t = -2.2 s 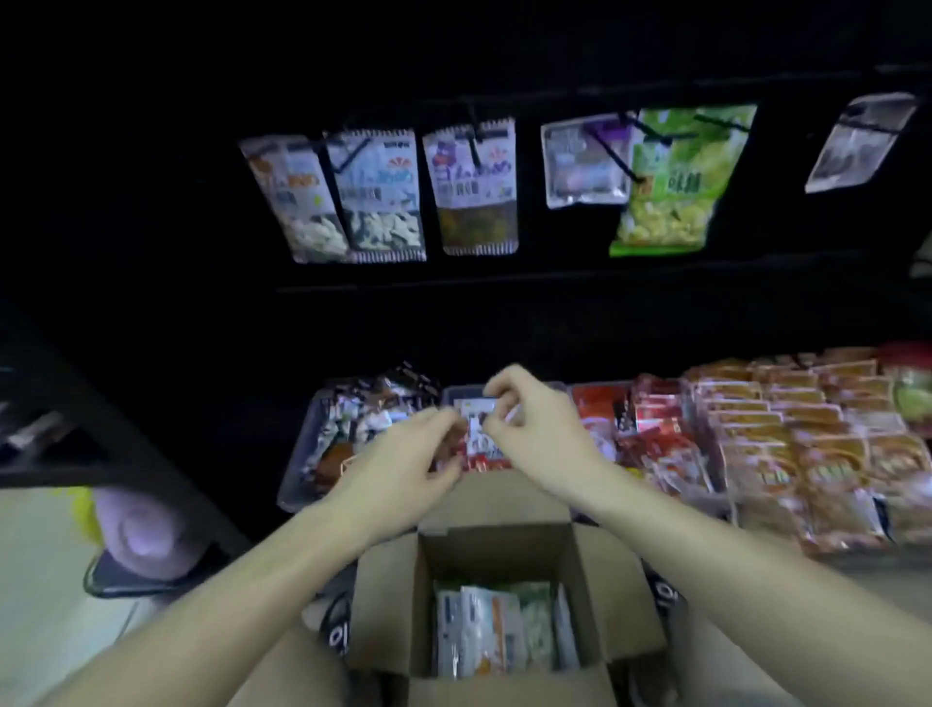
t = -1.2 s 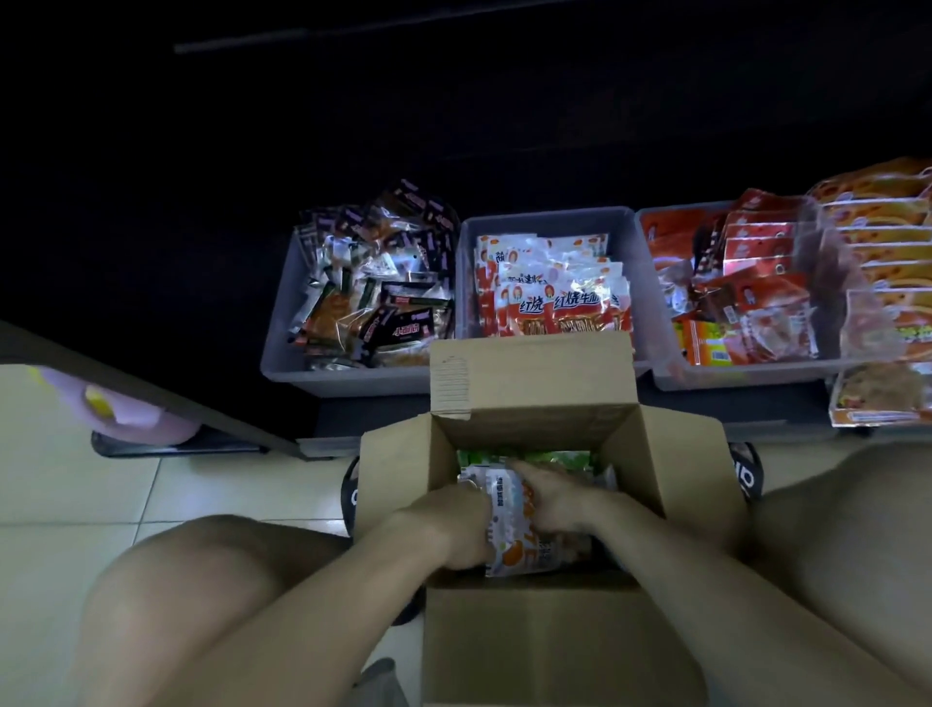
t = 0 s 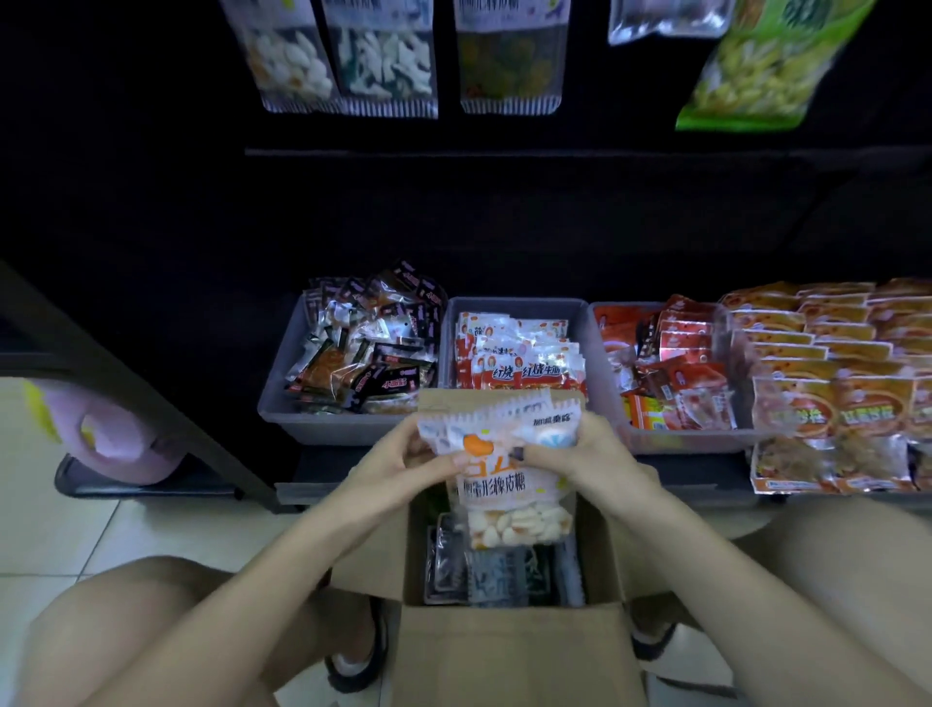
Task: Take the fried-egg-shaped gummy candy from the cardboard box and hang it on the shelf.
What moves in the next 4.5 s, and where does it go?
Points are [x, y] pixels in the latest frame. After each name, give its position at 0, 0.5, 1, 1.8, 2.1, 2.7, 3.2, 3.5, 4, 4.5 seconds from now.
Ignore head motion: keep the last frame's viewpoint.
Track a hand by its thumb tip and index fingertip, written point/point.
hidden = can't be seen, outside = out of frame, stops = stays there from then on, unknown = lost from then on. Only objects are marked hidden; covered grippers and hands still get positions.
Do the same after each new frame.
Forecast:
fried-egg gummy candy bag: [510, 478] [444, 385] [297, 223] [88, 99] outside outside outside outside stops
fried-egg gummy candy bag: hidden hidden hidden [229, 296] [225, 291] [226, 298] [230, 301] [229, 281] [232, 250] [259, 209]
fried-egg gummy candy bag: hidden [383, 278] [280, 201] [142, 197] [104, 190] [156, 201] [192, 208] [193, 181] [151, 144] [177, 232]
left hand: [475, 459]/[458, 422] [389, 325]/[403, 324] [316, 233]/[344, 233] [172, 210]/[194, 213] [187, 239]/[177, 233] [209, 246]/[206, 241] [214, 259]/[220, 267] [209, 238]/[216, 247] [193, 204]/[198, 205] [160, 210]/[180, 205]
right hand: [502, 454]/[513, 436] [481, 287]/[485, 283] [380, 155]/[400, 179] [283, 187]/[264, 157] [196, 104]/[184, 65] [179, 93]/[170, 73] [255, 60]/[257, 53] [265, 39]/[281, 47] [251, 181]/[275, 233] [267, 188]/[259, 176]

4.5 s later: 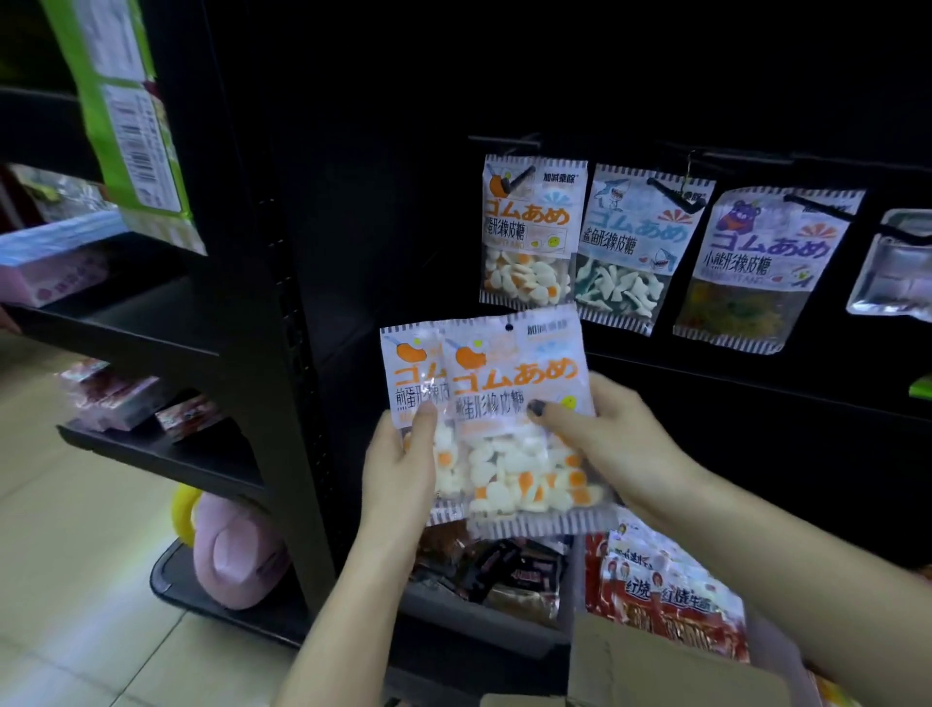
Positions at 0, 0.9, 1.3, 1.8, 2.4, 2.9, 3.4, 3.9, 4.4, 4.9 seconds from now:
fried-egg gummy candy bag: [524, 423] [488, 297] [514, 264] [526, 244] [528, 205] hidden hidden hidden hidden hidden
fried-egg gummy candy bag: [427, 415] [463, 451] [450, 440] [453, 421] [490, 353] [495, 299] [495, 299] [509, 268] [524, 242] [527, 272]
left hand: [424, 397]/[434, 389] [431, 413]/[438, 406] [422, 409]/[432, 419] [425, 396]/[436, 395] [454, 345]/[465, 344] [450, 281]/[456, 288] [450, 280]/[458, 286] [471, 265]/[470, 291] [493, 238]/[480, 263] [565, 436]/[516, 410]
right hand: [532, 401]/[526, 388] [505, 293]/[498, 280] [516, 264]/[514, 260] [523, 254]/[552, 293] [512, 364]/[502, 337] [517, 306]/[506, 278] [515, 306]/[502, 278] [520, 284]/[511, 273] [520, 254]/[521, 263] [629, 454]/[638, 481]

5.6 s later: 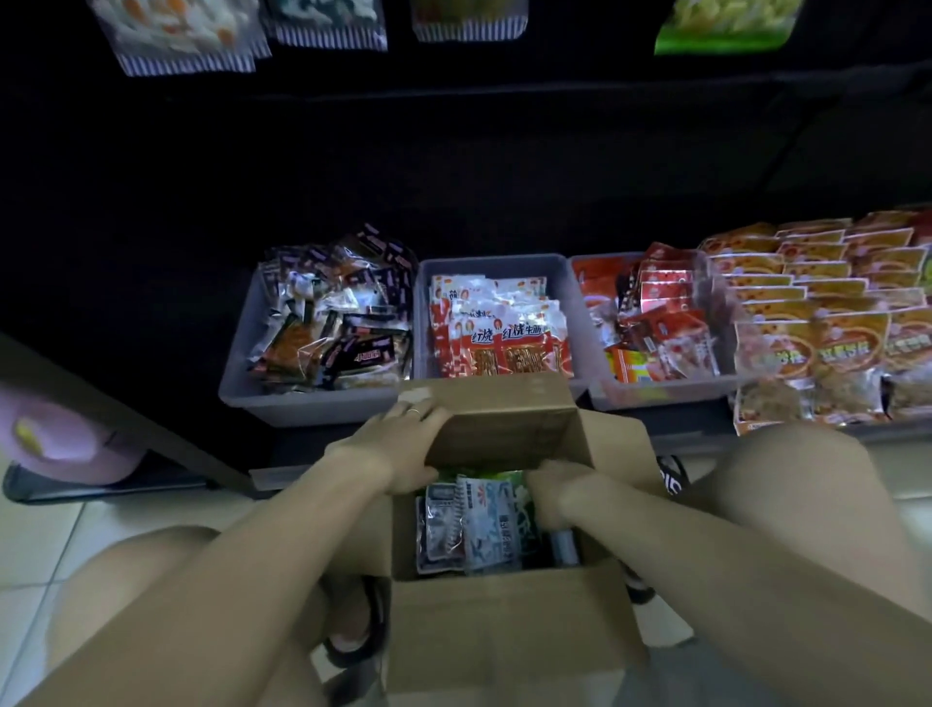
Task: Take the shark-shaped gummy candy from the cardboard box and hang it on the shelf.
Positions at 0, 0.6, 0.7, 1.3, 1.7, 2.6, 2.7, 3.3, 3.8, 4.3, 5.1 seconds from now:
shark gummy candy bag: [495, 522] [495, 522] [495, 522] [480, 539] [496, 541] [520, 510] [520, 508] [527, 417] [511, 354] [479, 283] outside
shark gummy candy bag: hidden hidden hidden hidden hidden hidden hidden hidden [409, 349] [362, 327] [268, 244]
shark gummy candy bag: hidden hidden hidden hidden hidden hidden hidden hidden hidden [270, 272] [94, 180]
left hand: [435, 470]/[455, 412] [424, 487]/[454, 409] [424, 484]/[453, 409] [424, 468]/[455, 410] [433, 463]/[457, 410] [523, 523]/[498, 425] [519, 483]/[497, 433] [486, 389]/[475, 377] [429, 326]/[440, 327] [333, 273]/[328, 247] [185, 186]/[174, 172]
right hand: [541, 511]/[531, 492] [512, 497]/[500, 469] [488, 505]/[473, 460] [458, 523]/[465, 497] [486, 517]/[494, 512] [547, 411]/[535, 395] [546, 404]/[537, 389] [507, 408]/[525, 365] [515, 358]/[507, 343] [506, 295]/[501, 271] outside

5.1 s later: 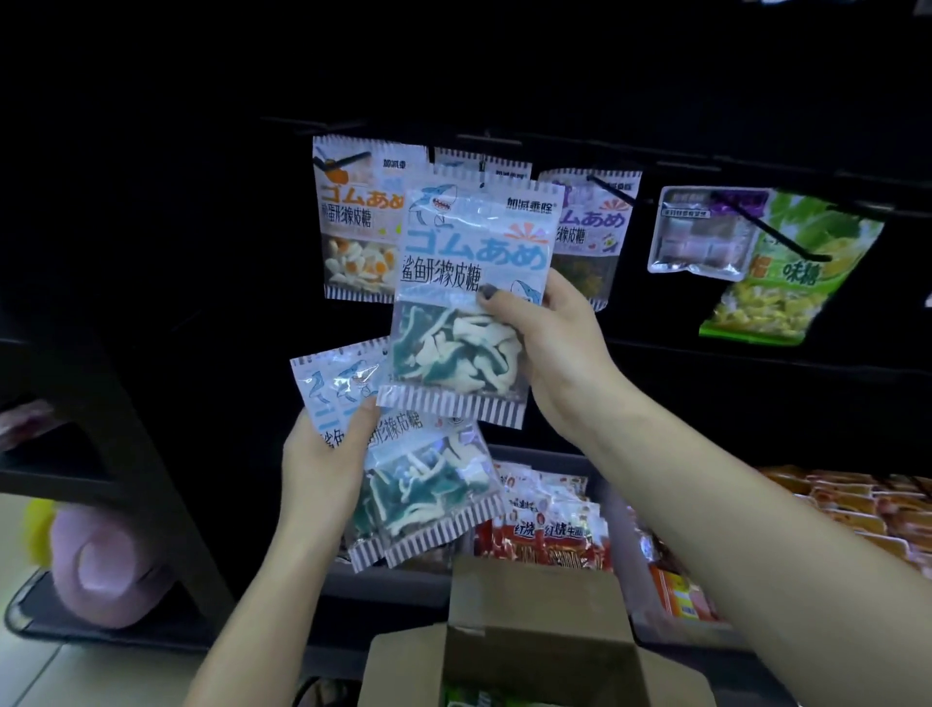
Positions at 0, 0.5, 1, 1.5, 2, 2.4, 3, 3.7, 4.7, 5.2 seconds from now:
shark gummy candy bag: [469, 294] [465, 284] [476, 240] [478, 228] [474, 165] [474, 165] [474, 165] hidden hidden hidden
shark gummy candy bag: [415, 452] [420, 439] [403, 419] [407, 415] [435, 429] [481, 296] [478, 272] [480, 229] [496, 154] [496, 154]
shark gummy candy bag: [313, 391] [317, 378] [318, 374] [322, 367] [330, 385] [369, 433] [381, 434] [394, 413] [466, 315] [464, 292]
left hand: [368, 400]/[368, 392] [377, 384]/[370, 373] [370, 380]/[362, 368] [378, 374]/[371, 361] [380, 377]/[375, 371] [343, 368]/[345, 370] [357, 371]/[357, 373] [380, 355]/[380, 352] [473, 227]/[445, 234] [479, 180]/[423, 213]
right hand: [483, 297]/[484, 277] [482, 284]/[481, 271] [479, 250]/[482, 248] [477, 268]/[512, 289] [448, 408]/[450, 396] [495, 305]/[496, 283] [485, 273]/[487, 262] [471, 239]/[494, 266] [499, 273]/[489, 262] [500, 252]/[484, 240]

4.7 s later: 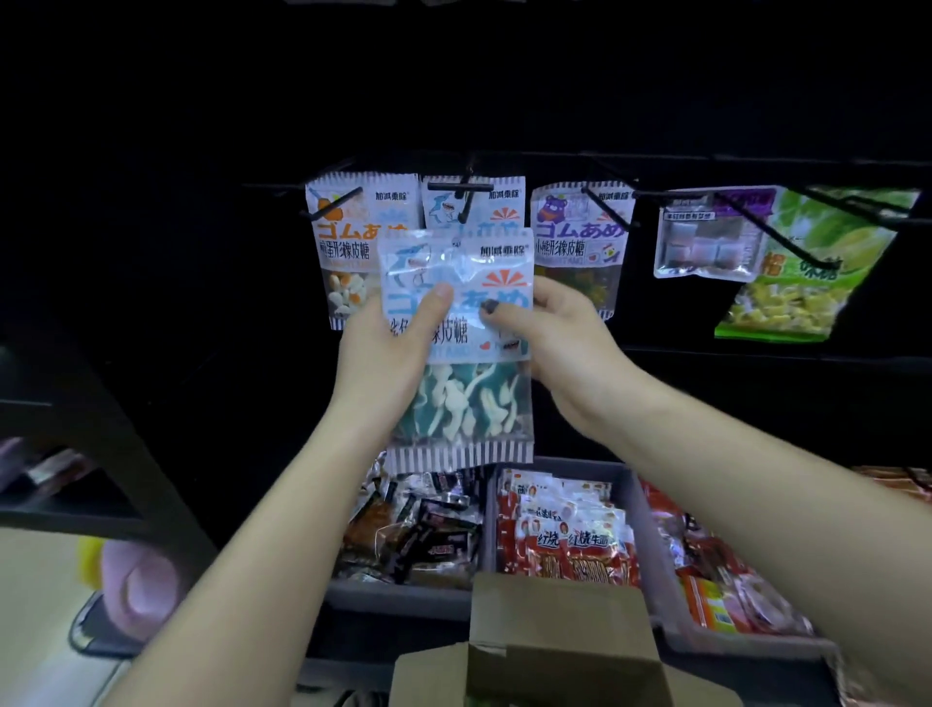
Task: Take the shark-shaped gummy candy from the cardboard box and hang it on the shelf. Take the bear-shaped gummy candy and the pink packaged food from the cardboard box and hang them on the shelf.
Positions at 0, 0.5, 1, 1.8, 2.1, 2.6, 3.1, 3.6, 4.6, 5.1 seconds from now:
shark gummy candy bag: [459, 350] [456, 323] [464, 296] [476, 255] [475, 355] stops
purple bear gummy candy bag: hidden hidden hidden hidden outside outside outside outside [555, 668] [523, 646]
left hand: [453, 271]/[433, 270] [454, 226]/[412, 249] [458, 233]/[431, 262] [447, 315]/[426, 325] [485, 545]/[464, 525] [496, 682]/[522, 628] [484, 642]/[523, 627] [486, 641]/[521, 629] [517, 614]/[498, 619] [491, 591]/[505, 581]
right hand: [487, 308]/[478, 296] [486, 286]/[471, 275] [487, 272]/[480, 267] [513, 339]/[540, 339] [556, 549]/[558, 549] outside outside/[528, 703] outside [608, 640]/[587, 617] outside

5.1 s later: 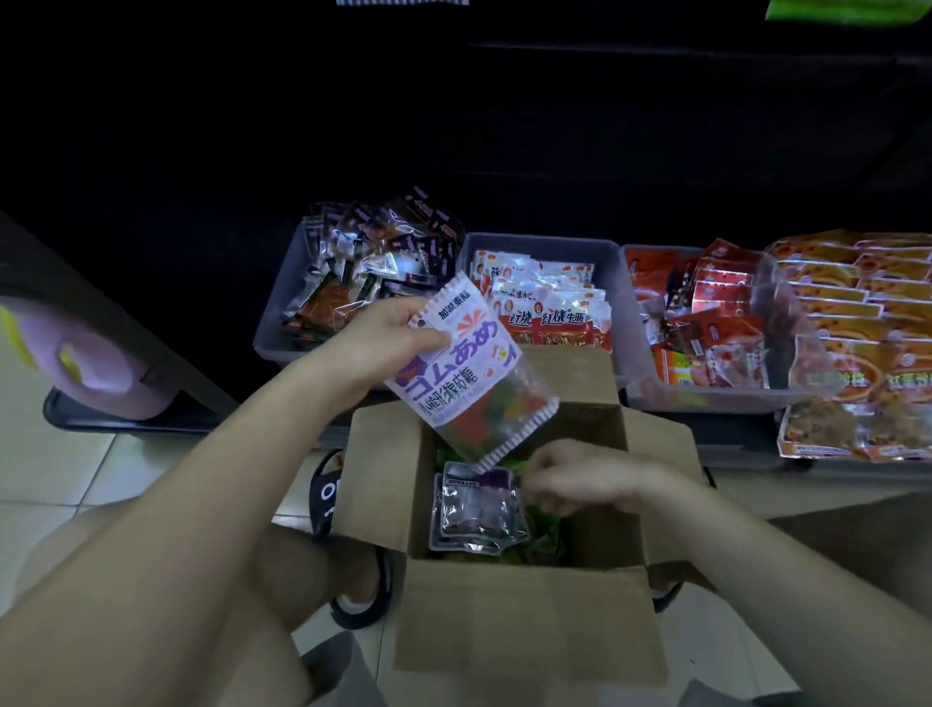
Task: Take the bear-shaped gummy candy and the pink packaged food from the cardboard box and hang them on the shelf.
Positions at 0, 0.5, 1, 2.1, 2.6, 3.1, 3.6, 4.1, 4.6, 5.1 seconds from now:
purple bear gummy candy bag: [469, 373] [455, 341] [432, 289] [436, 289] [443, 294] [477, 296] [649, 101] hidden outside outside
silver packets of pink candy: [481, 510] [472, 504] [463, 515] [471, 523] [491, 523] [547, 463] [668, 315] [718, 193] [731, 42] outside
left hand: [442, 338]/[459, 328] [452, 302]/[458, 309] [440, 265]/[445, 263] [444, 266]/[441, 270] [440, 266]/[453, 250] [433, 270]/[447, 250] [565, 95]/[601, 60] outside outside outside
right hand: [516, 484]/[523, 495] [500, 526]/[490, 482] [461, 520]/[459, 467] [478, 524]/[469, 480] [497, 523]/[485, 488] [558, 470]/[549, 443] [707, 319]/[671, 272] [754, 149]/[716, 133] outside/[774, 45] outside

